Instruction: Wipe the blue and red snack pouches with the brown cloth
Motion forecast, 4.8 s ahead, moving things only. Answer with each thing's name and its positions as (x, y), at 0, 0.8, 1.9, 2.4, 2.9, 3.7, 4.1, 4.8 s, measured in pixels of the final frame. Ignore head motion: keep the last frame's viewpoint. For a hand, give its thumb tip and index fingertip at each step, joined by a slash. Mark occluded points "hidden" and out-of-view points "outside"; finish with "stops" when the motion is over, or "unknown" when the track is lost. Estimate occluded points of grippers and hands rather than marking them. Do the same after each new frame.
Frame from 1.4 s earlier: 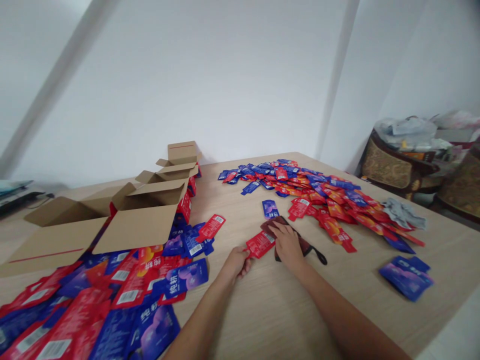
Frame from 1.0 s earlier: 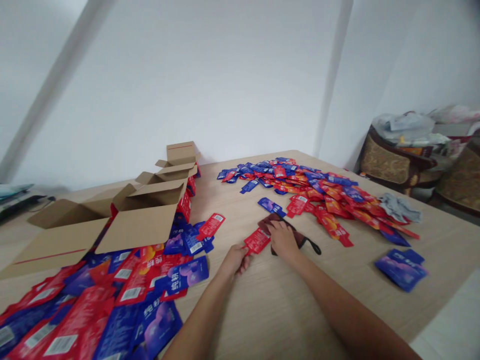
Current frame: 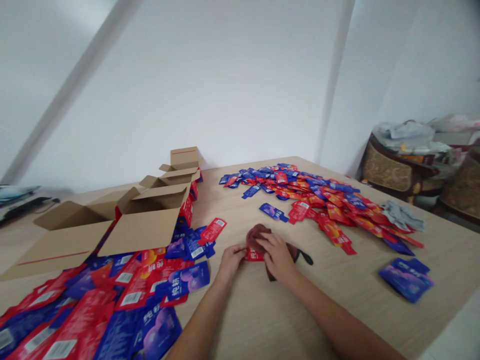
brown cloth: (265, 243) (280, 238) (289, 227) (276, 238) (256, 250) (283, 236) (282, 233) (275, 241)
red snack pouch: (254, 255) hidden (194, 233) stops
blue snack pouch: (273, 212) (273, 212) (267, 231) (253, 246) (255, 248) (258, 250) (256, 239) (253, 247)
right hand: (269, 252)/(258, 239) (275, 244)/(267, 234) (292, 229)/(289, 217) (271, 245)/(262, 235) (257, 261)/(246, 245) (274, 241)/(266, 233) (284, 236)/(276, 221) (271, 248)/(260, 233)

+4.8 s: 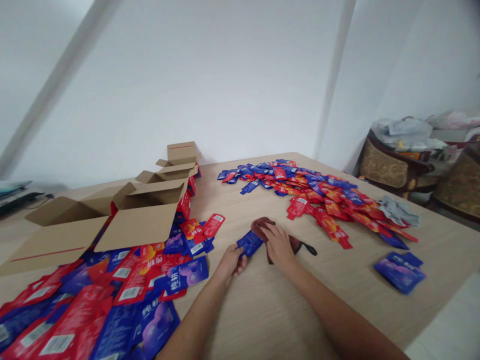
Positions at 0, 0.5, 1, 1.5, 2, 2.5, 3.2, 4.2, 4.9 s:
brown cloth: (273, 236) (275, 232) (276, 231) (295, 218) (272, 230) (281, 230) (263, 236) (258, 245) (281, 232)
blue snack pouch: (251, 242) (229, 225) (178, 231) stops
red snack pouch: (298, 207) (298, 207) (298, 207) (299, 201) (260, 240) (257, 240) (252, 250) (263, 232) (209, 224)
left hand: (247, 245)/(246, 255) (227, 232)/(225, 240) (239, 230)/(240, 228) (293, 224)/(296, 214) (257, 257)/(263, 247) (247, 262)/(250, 247) (253, 244)/(252, 255) (252, 247)/(249, 256) (213, 231)/(209, 234)
right hand: (268, 242)/(258, 228) (272, 238)/(262, 225) (277, 233)/(268, 220) (297, 222)/(298, 211) (274, 237)/(265, 225) (276, 233)/(270, 224) (263, 245)/(253, 234) (256, 257)/(245, 240) (277, 236)/(270, 224)

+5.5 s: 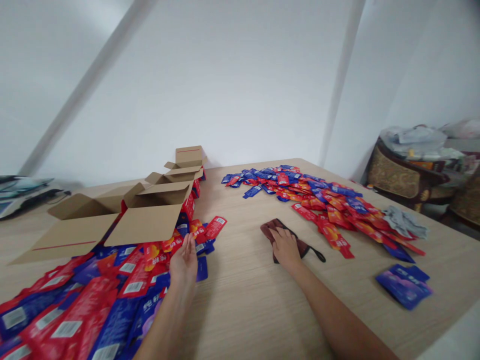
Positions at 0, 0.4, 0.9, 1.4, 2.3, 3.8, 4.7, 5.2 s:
brown cloth: (281, 236) (281, 238) (277, 244) (273, 249) (288, 236) (282, 243) stops
red snack pouch: (304, 211) (304, 211) (297, 210) (253, 222) (263, 239) (255, 246) (255, 247) (256, 250)
left hand: (188, 247)/(185, 237) (236, 238)/(236, 235) (242, 239)/(241, 238) (242, 240)/(241, 228) (264, 256)/(261, 243) (247, 248)/(251, 245) (245, 243)/(245, 240) (256, 262)/(254, 248)
right hand: (277, 242)/(270, 230) (273, 241)/(267, 228) (294, 217)/(296, 210) (261, 253)/(256, 237) (280, 241)/(271, 231) (275, 245)/(267, 231) unknown

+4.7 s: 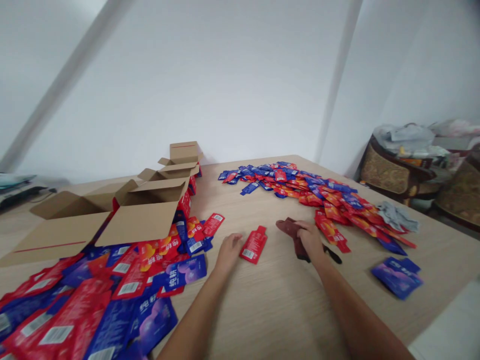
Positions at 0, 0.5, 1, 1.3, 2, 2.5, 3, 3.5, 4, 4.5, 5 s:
brown cloth: (278, 239) (277, 239) (268, 243) (256, 254) (256, 269) (260, 265) (260, 265) (262, 272) (266, 240) (281, 232) (261, 247)
red snack pouch: (254, 244) (255, 247) (244, 242) (257, 234) (192, 229) stops
red snack pouch: (323, 222) (323, 222) (323, 222) (323, 222) (323, 222) (323, 222) (267, 229) (256, 235) (249, 246) (256, 242) (260, 236)
left hand: (244, 240)/(244, 237) (256, 258)/(253, 245) (252, 250)/(243, 232) (241, 243)/(243, 232) (199, 231)/(196, 227) (223, 231)/(223, 228) (242, 235)/(241, 235) (245, 245)/(249, 233) (253, 251)/(251, 241) (253, 254)/(251, 243) (253, 254)/(248, 231)

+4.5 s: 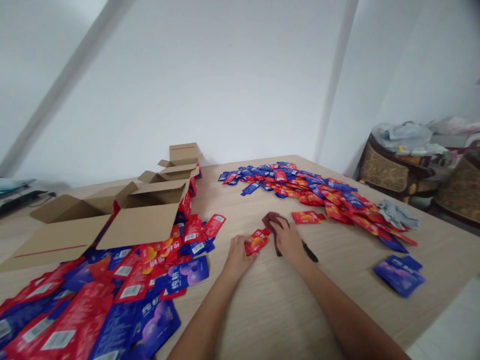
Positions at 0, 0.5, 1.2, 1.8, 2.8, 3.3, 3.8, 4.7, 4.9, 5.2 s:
brown cloth: (281, 231) (262, 247) (277, 238) (285, 226) (278, 228) (263, 255) (267, 272) (264, 267) (264, 267) (264, 274)
red snack pouch: (257, 241) (261, 236) (260, 247) (257, 239) (260, 246) (255, 233) (216, 225) (182, 236) stops
red snack pouch: (307, 217) (307, 217) (307, 217) (307, 217) (307, 217) (307, 217) (307, 217) (306, 215) (274, 223) (258, 231)
left hand: (254, 254)/(252, 242) (254, 254)/(249, 230) (265, 255)/(256, 233) (246, 237)/(250, 241) (254, 251)/(254, 252) (251, 252)/(253, 251) (220, 230)/(218, 234) (229, 231)/(230, 233) (240, 234)/(238, 233) (246, 239)/(244, 228)
right hand: (277, 234)/(268, 223) (257, 251)/(249, 254) (279, 239)/(268, 241) (288, 230)/(278, 220) (279, 234)/(269, 225) (269, 254)/(256, 259) (274, 268)/(261, 277) (298, 221)/(302, 211) (274, 229)/(272, 221) (254, 285)/(247, 261)

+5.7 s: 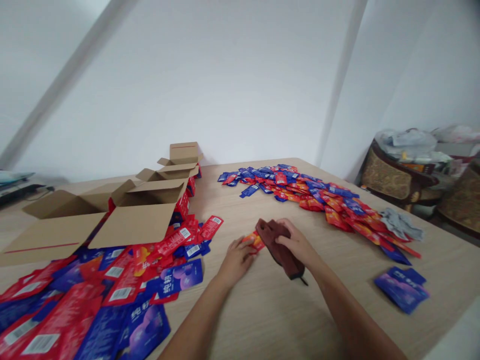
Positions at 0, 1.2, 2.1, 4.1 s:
brown cloth: (281, 247) (264, 254) (290, 236) (259, 271)
red snack pouch: (255, 241) (268, 237) (263, 243) hidden
left hand: (255, 257)/(258, 252) (253, 259)/(250, 235) (255, 250)/(255, 250) unknown
right hand: (279, 242)/(269, 228) (261, 254)/(248, 245) (294, 231)/(285, 221) (265, 271)/(246, 270)

